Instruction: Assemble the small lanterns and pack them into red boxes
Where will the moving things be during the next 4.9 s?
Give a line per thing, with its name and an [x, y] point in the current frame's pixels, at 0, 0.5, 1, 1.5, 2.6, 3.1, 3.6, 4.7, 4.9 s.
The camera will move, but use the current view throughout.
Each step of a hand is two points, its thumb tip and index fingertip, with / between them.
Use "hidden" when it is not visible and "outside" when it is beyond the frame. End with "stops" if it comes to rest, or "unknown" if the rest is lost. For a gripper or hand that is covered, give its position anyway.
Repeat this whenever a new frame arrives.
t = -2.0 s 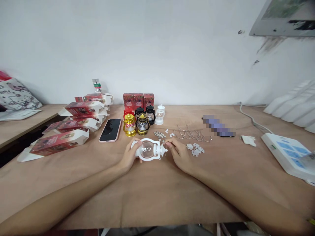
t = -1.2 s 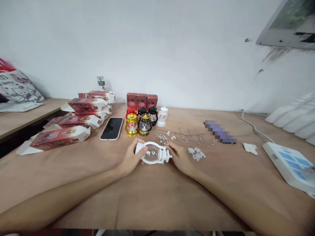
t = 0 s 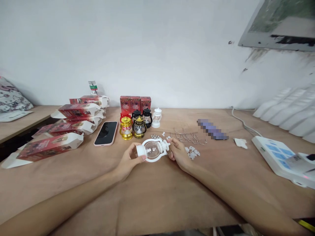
white lantern: [152, 150] [153, 150] [150, 147] [148, 145] [157, 148] [157, 152] stops
red cardboard box: [47, 147] [47, 147] [47, 147] [47, 147] [47, 147] [44, 146] [93, 118] [150, 73] [150, 74]
left hand: [148, 155]/[143, 149] [149, 156]/[144, 150] [143, 150]/[142, 146] [152, 153]/[146, 137] [152, 159]/[154, 147] [85, 147]/[80, 133] [109, 128]/[96, 106] [145, 92]/[143, 73] [143, 88]/[143, 76]
right hand: [166, 140]/[167, 144] [167, 139]/[168, 142] [166, 141]/[166, 144] [162, 145]/[163, 146] [152, 163]/[153, 160] [151, 187]/[149, 184] [147, 131]/[140, 118] [163, 87]/[153, 89] [162, 86]/[153, 87]

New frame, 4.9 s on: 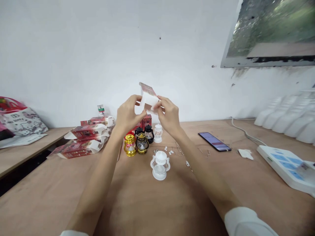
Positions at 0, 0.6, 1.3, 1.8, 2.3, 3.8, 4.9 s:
white lantern: [160, 166] [160, 166] [160, 166] [160, 166] [160, 166] [160, 166] [161, 117]
red cardboard box: [149, 101] [149, 107] [149, 115] [149, 112] [144, 111] [130, 122] [149, 139]
left hand: [144, 110]/[144, 101] [145, 110]/[149, 101] [156, 132]/[155, 114] [159, 123]/[152, 108] [151, 113]/[147, 106] [132, 109]/[130, 98] [156, 133]/[153, 115]
right hand: [160, 107]/[153, 108] [162, 109]/[157, 101] [155, 107]/[157, 108] [155, 109]/[157, 100] [154, 103]/[154, 104] [129, 143]/[122, 129] [174, 99]/[168, 93]

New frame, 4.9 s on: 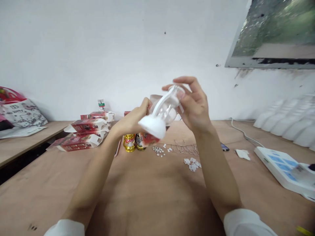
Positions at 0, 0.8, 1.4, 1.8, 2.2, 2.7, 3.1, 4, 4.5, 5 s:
white lantern: [163, 113] [170, 111] [161, 115] [164, 118] [164, 119] [165, 125] hidden hidden hidden hidden
red cardboard box: [150, 134] [161, 137] [158, 137] [160, 140] [158, 138] [154, 142] [159, 153] [150, 162] [148, 165] [147, 165]
left hand: [157, 130]/[154, 111] [167, 136]/[159, 116] [163, 130]/[153, 113] [165, 133]/[156, 115] [165, 134]/[158, 116] [164, 137]/[161, 119] [162, 150]/[163, 126] [150, 158]/[157, 144] [145, 158]/[146, 149] [151, 166]/[146, 143]
right hand: [176, 95]/[171, 89] [175, 94]/[172, 95] [154, 107]/[154, 104] [166, 125]/[160, 108] [164, 126]/[160, 111] [165, 131]/[165, 127] [163, 142]/[161, 144] [140, 130]/[140, 137] [137, 148]/[132, 146] [136, 160]/[134, 140]

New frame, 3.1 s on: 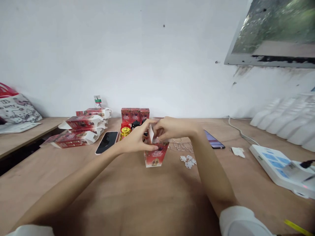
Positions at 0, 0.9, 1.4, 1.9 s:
red cardboard box: [155, 151] [146, 159] [143, 163] [143, 162]
left hand: [158, 148]/[159, 124] [146, 156]/[154, 141] [141, 155]/[142, 146] [147, 164]/[142, 140]
right hand: [159, 140]/[157, 142] [135, 127]/[136, 135] [133, 146]/[128, 143] [131, 158]/[131, 138]

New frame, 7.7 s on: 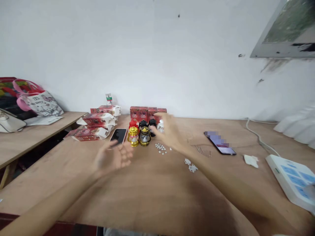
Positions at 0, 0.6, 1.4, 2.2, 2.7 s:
bronze lantern: [145, 136] [142, 154] [146, 155] [150, 161] [150, 161]
left hand: [121, 139]/[132, 146] [146, 152]/[149, 153] [151, 164]/[148, 150] [149, 166]/[152, 155] [146, 165]/[152, 155]
right hand: [150, 128]/[150, 117] [149, 182]/[142, 176] [162, 152]/[159, 152] [159, 166]/[158, 171] [157, 165]/[151, 164]

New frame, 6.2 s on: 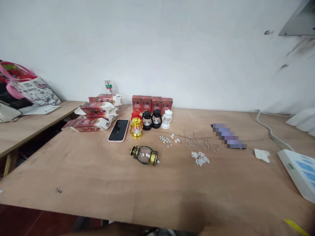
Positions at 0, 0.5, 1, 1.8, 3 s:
bronze lantern: [145, 155] [145, 155] [145, 155] [153, 149] [154, 147]
small white plastic piece: [158, 162] [158, 162] [158, 158] [158, 150] [160, 148]

